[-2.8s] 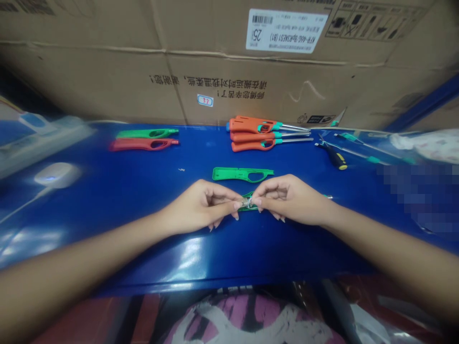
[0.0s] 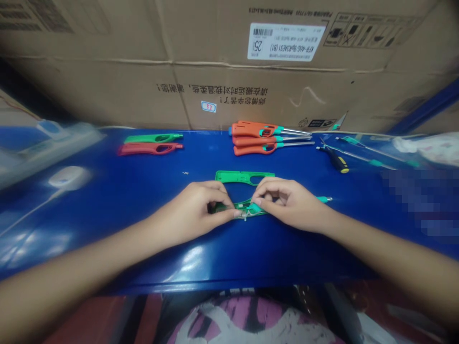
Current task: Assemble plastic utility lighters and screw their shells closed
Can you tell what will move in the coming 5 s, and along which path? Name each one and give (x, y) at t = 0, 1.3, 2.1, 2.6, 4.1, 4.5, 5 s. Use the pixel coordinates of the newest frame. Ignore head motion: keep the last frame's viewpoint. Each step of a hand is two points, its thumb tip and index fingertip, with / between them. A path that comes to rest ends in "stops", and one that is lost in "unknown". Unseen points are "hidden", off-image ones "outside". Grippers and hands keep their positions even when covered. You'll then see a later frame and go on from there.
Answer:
left hand: (240, 213)/(236, 215) (235, 216)/(236, 219) (233, 217)/(237, 219) (229, 216)/(232, 218) (237, 216)/(254, 214) stops
right hand: (255, 203)/(254, 207) (248, 209)/(249, 211) (248, 208)/(250, 209) (261, 204)/(259, 206) (269, 208)/(264, 212) (265, 210)/(264, 215) (264, 211)/(264, 217)

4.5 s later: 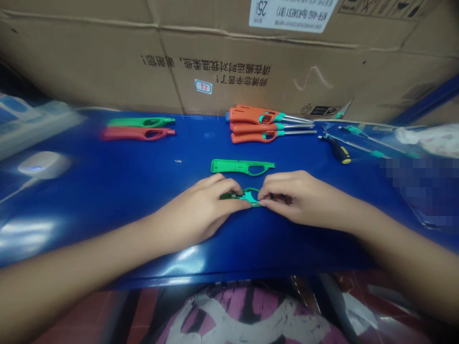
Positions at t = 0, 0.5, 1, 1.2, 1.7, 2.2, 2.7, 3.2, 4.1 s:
green lighter shell cover: (242, 167) (242, 167) (242, 167) (242, 167) (242, 167) (242, 167) (241, 167) (248, 157) (241, 190)
left hand: (233, 208)/(253, 206) (236, 208)/(252, 205) (235, 208)/(252, 207) (235, 209)/(252, 208) (234, 208)/(253, 208) (235, 209)/(253, 208) (237, 207)/(251, 203) (229, 186)/(242, 168) (227, 202)/(234, 189)
right hand: (264, 202)/(262, 207) (263, 203)/(262, 209) (261, 204)/(262, 209) (260, 204)/(263, 209) (262, 203)/(261, 209) (274, 202)/(265, 208) (274, 176)/(264, 172) (271, 165)/(271, 166) (256, 201)/(250, 186)

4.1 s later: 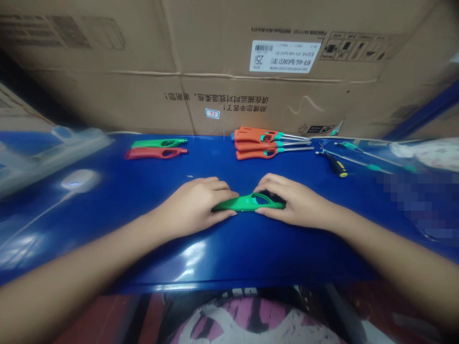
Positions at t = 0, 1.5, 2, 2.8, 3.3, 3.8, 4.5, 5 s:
green utility lighter body with metal nozzle: (246, 207) (246, 209) (246, 208) (246, 207) (246, 208) (246, 209) (247, 203) (250, 192)
green lighter shell cover: (246, 202) (246, 203) (246, 204) (246, 202) (246, 203) (246, 204) (247, 199) (250, 189)
left hand: (234, 212)/(240, 200) (232, 213)/(239, 202) (232, 213)/(239, 202) (232, 212)/(239, 201) (232, 212)/(239, 202) (231, 213)/(236, 203) (236, 208)/(240, 197) (235, 200)/(238, 190)
right hand: (260, 211)/(254, 198) (260, 212)/(259, 200) (259, 212)/(257, 201) (259, 210)/(258, 199) (259, 211)/(258, 200) (259, 212)/(257, 201) (263, 207)/(261, 203) (267, 196)/(265, 191)

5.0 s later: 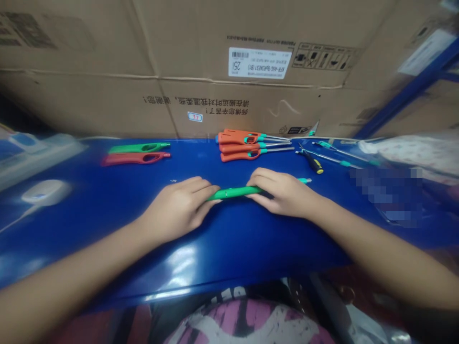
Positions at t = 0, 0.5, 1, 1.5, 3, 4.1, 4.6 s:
green utility lighter body with metal nozzle: (233, 194) (233, 189) (234, 189) (232, 196) (233, 192) (222, 184) (223, 198)
green lighter shell cover: (233, 191) (234, 186) (234, 186) (232, 193) (233, 190) (222, 182) (223, 196)
left hand: (219, 202)/(222, 193) (216, 198)/(219, 188) (216, 198)/(221, 187) (223, 207)/(226, 189) (219, 200)/(224, 191) (213, 195)/(216, 185) (222, 205)/(217, 212)
right hand: (249, 197)/(248, 191) (255, 190)/(256, 186) (252, 192)/(258, 185) (247, 196)/(250, 197) (251, 195)/(249, 190) (264, 174)/(259, 174) (254, 194)/(245, 192)

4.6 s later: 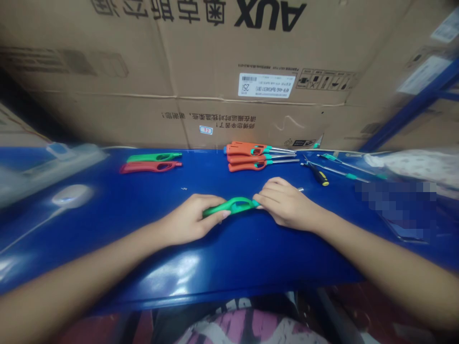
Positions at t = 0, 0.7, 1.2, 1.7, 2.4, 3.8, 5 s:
left hand: (230, 213)/(226, 220) (231, 220)/(229, 224) (234, 214)/(224, 231) (230, 217)/(234, 209) (227, 211)/(227, 202) (223, 215)/(225, 209) (223, 215)/(225, 208)
right hand: (261, 203)/(253, 202) (261, 209)/(252, 211) (265, 210)/(253, 212) (263, 206)/(252, 205) (263, 194)/(261, 196) (290, 216)/(275, 204) (294, 165)/(298, 165)

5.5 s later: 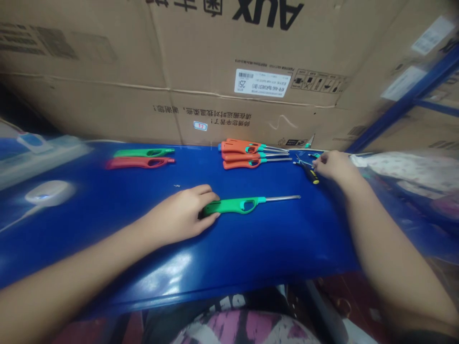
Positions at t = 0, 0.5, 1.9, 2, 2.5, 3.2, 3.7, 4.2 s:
green utility lighter body with metal nozzle: (231, 205) (231, 199) (238, 214) stops
green lighter shell cover: (231, 204) (231, 197) (238, 213) stops
black and yellow screwdriver: (308, 170) (316, 158) (168, 159) (163, 162) (155, 170) (155, 169) (170, 158) (185, 153)
small silver screw: (176, 185) (176, 185) (176, 185) (176, 185) (174, 187) (173, 184) (180, 178) (186, 172)
left hand: (217, 213)/(220, 206) (214, 197)/(218, 198) (223, 223)/(230, 212) (224, 223)/(229, 212) (223, 224)/(228, 215) (223, 224)/(230, 216) (183, 175)/(184, 168) (178, 178)/(185, 167)
right hand: (314, 165)/(316, 168) (310, 163)/(312, 161) (183, 146)/(195, 146) (177, 153)/(187, 152) (177, 164)/(184, 162) (186, 160)/(192, 158) (200, 142)/(210, 145) (215, 137)/(221, 140)

